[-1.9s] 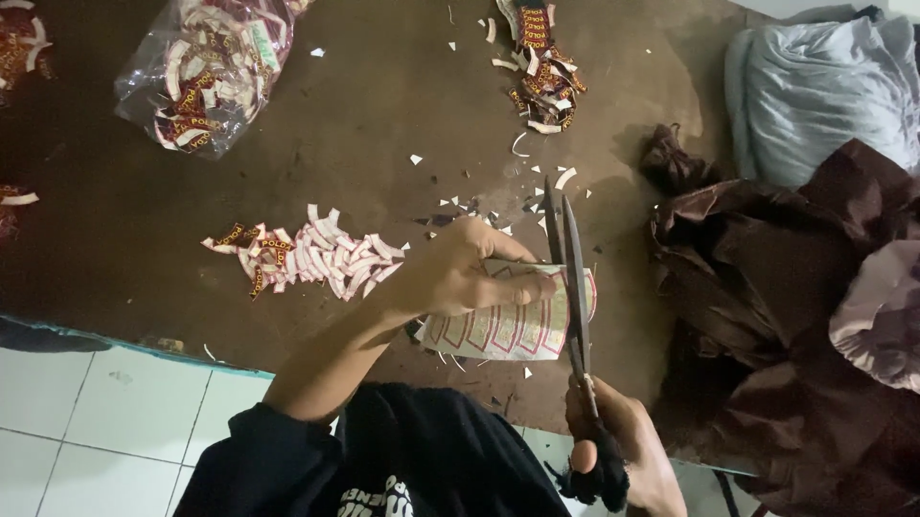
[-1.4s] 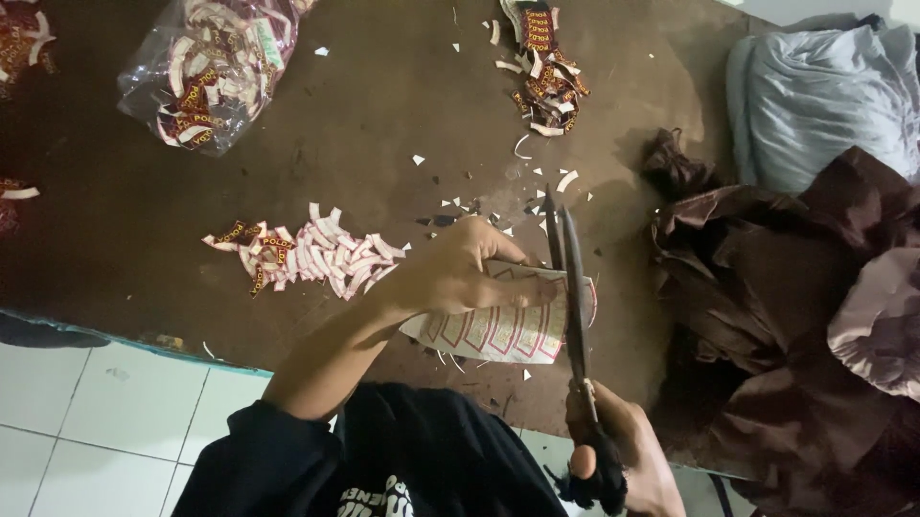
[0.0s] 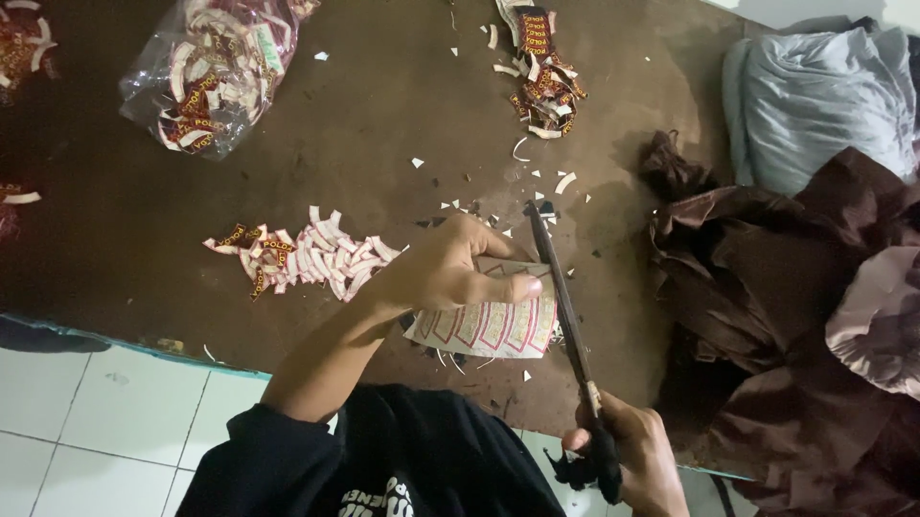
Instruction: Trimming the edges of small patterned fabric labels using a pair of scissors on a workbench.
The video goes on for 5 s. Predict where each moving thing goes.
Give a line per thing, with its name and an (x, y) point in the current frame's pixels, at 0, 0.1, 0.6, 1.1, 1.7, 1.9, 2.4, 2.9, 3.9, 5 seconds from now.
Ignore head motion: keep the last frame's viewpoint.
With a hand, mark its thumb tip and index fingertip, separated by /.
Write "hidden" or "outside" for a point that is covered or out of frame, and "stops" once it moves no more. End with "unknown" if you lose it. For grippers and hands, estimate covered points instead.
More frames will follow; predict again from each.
large black-handled scissors: (579, 362) (579, 362) (573, 371) (682, 318) (629, 299) (663, 292) (596, 336) (553, 365) (561, 363) (570, 359)
patterned fabric label sheet: (490, 313) (492, 311) (490, 327) (507, 326) (522, 338) (514, 328) (485, 269) (480, 257) (477, 258) (491, 278)
left hand: (530, 293)/(537, 303) (536, 290)/(538, 305) (539, 309)/(554, 295) (540, 301)/(561, 291) (555, 306)/(561, 322) (537, 324)/(548, 285) (498, 257)/(442, 283) (497, 244)/(460, 275) (494, 251)/(434, 277) (510, 274)/(516, 263)
right hand: (565, 426)/(591, 442) (565, 433)/(589, 444) (583, 465)/(594, 450) (612, 423)/(592, 368) (555, 353)/(573, 371) (566, 341)/(581, 361) (603, 433)/(557, 402) (561, 452)/(564, 454) (552, 443)/(581, 448) (562, 438)/(589, 446)

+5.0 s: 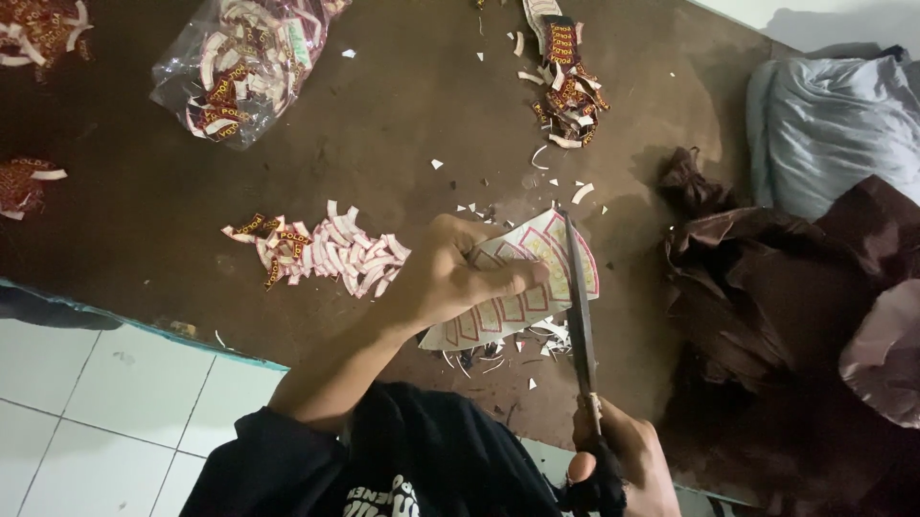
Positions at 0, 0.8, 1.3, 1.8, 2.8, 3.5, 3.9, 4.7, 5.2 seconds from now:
large black-handled scissors: (586, 371) (590, 365) (592, 371) (589, 373) (589, 365) (608, 360) (640, 291) (590, 356) (583, 353)
patterned fabric label sheet: (515, 284) (521, 296) (516, 298) (506, 294) (505, 306) (499, 307) (518, 318) (526, 261) (522, 266)
left hand: (534, 281)/(539, 271) (554, 295)/(561, 246) (539, 296)/(543, 284) (538, 282)/(501, 289) (543, 300)/(548, 299) (550, 299)/(489, 297) (549, 343)/(558, 302) (543, 250)/(492, 275) (542, 246)/(495, 271)
right hand: (576, 449)/(599, 459) (585, 455)/(602, 452) (582, 449)/(600, 457) (575, 449)/(602, 460) (573, 439)/(602, 452) (587, 423)/(594, 440) (572, 348)/(577, 357) (592, 451)/(591, 445) (574, 434)/(586, 438)

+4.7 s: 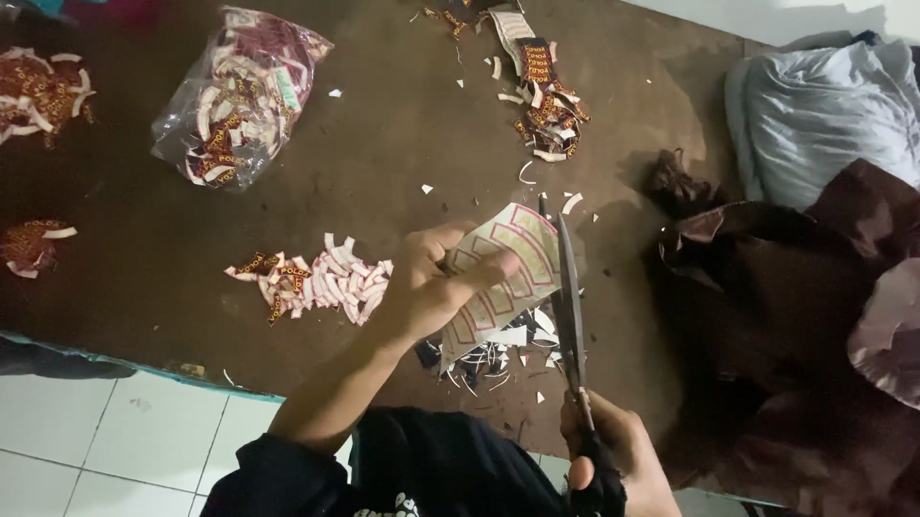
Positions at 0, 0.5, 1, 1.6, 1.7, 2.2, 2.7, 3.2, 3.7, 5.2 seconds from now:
patterned fabric label sheet: (499, 279) (495, 283) (493, 288) (504, 290) (502, 291) (495, 294) (495, 300) (490, 304) (490, 317) (474, 329)
left hand: (512, 266)/(468, 294) (512, 262)/(470, 291) (512, 269)/(471, 291) (517, 278)/(525, 209) (520, 280)/(533, 237) (520, 278)/(459, 310) (508, 295)/(491, 308) (517, 282)/(510, 295) (526, 303)/(527, 302) (526, 303)/(474, 322)
right hand: (576, 458)/(584, 453) (563, 443)/(582, 447) (564, 444)/(583, 448) (573, 449)/(585, 444) (572, 451)/(590, 445) (570, 444)/(593, 449) (573, 448)/(600, 457) (580, 457)/(602, 462) (577, 460)/(596, 453) (567, 441)/(603, 445)

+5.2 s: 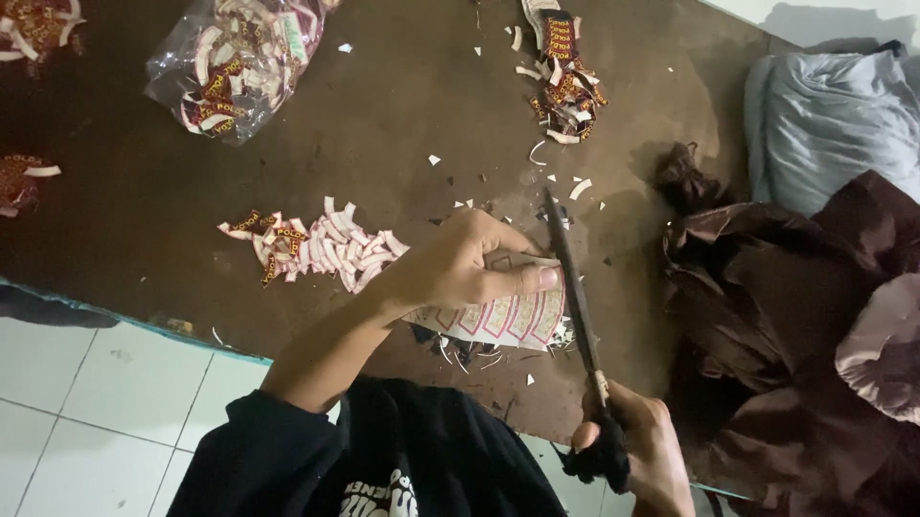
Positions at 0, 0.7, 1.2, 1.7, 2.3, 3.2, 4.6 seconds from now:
large black-handled scissors: (589, 352) (729, 298) (573, 355) (574, 349) (577, 347) (586, 357) (590, 360)
patterned fabric label sheet: (496, 307) (523, 298) (505, 251) (501, 254) (499, 254) (493, 265) (493, 287)
left hand: (554, 285)/(496, 300) (555, 298)/(542, 298) (527, 234)/(462, 258) (528, 237)/(461, 264) (527, 238)/(461, 262) (518, 252)/(471, 272) (532, 269)/(494, 276)
right hand: (572, 426)/(604, 432) (641, 331)/(637, 333) (580, 448)/(589, 444) (574, 437)/(589, 440) (563, 425)/(585, 436) (584, 451)/(610, 446) (576, 439)/(600, 450)

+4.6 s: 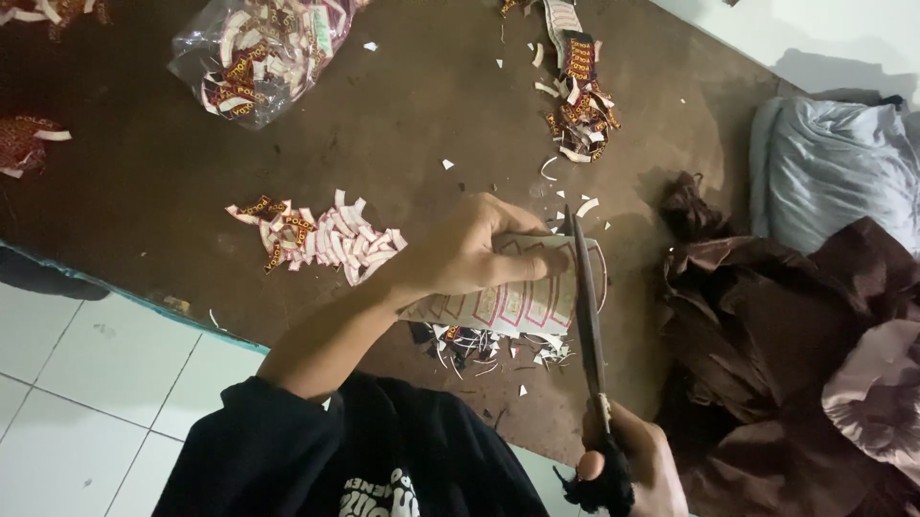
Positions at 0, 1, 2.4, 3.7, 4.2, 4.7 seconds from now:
large black-handled scissors: (595, 371) (593, 362) (705, 311) (588, 363) stops
patterned fabric label sheet: (512, 290) (508, 304) (535, 331) (523, 275) stops
left hand: (552, 275)/(513, 279) (553, 290)/(529, 296) (569, 330)/(595, 312) (553, 259)/(482, 279) (557, 261)/(489, 286) (554, 265)/(548, 271)
right hand: (579, 447)/(597, 461) (578, 446)/(594, 449) (596, 369)/(604, 369) (589, 463)/(593, 461) (598, 469)/(596, 465) (580, 450)/(593, 464)

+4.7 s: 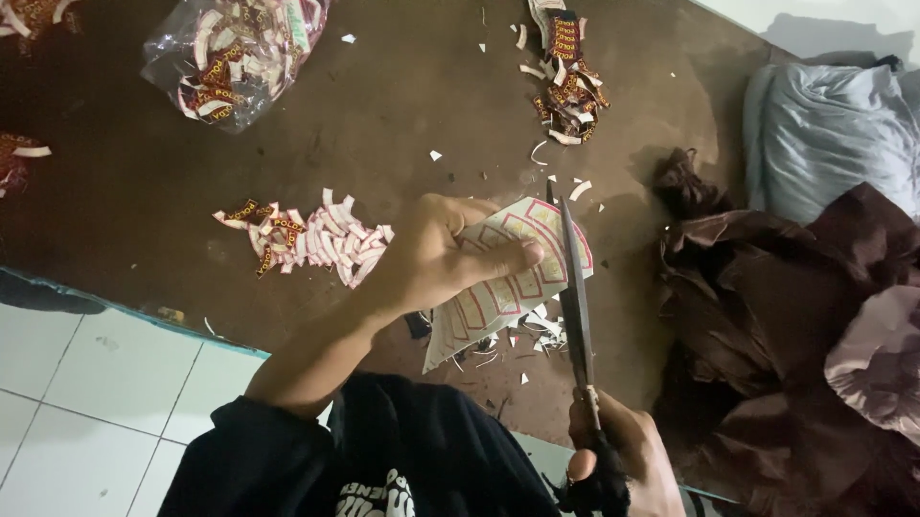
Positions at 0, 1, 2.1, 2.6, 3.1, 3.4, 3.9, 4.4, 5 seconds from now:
large black-handled scissors: (582, 360) (590, 364) (594, 363) (595, 356) stops
patterned fabric label sheet: (503, 274) (502, 274) (507, 291) (516, 297) (505, 299) (504, 295) (513, 301) (509, 298) (511, 307)
left hand: (535, 260)/(532, 264) (531, 273)/(532, 262) (544, 291)/(552, 277) (554, 293)/(563, 285) (549, 292)/(536, 289) (547, 292)/(514, 290) (555, 295)/(520, 295) (556, 289)/(532, 287) (566, 289)/(542, 300)
right hand: (574, 444)/(591, 455) (576, 444)/(604, 452) (577, 445)/(601, 453) (590, 449)/(602, 446) (586, 448)/(604, 447) (582, 447)/(604, 448) (593, 449)/(604, 443) (591, 439)/(606, 438) (595, 447)/(609, 440)

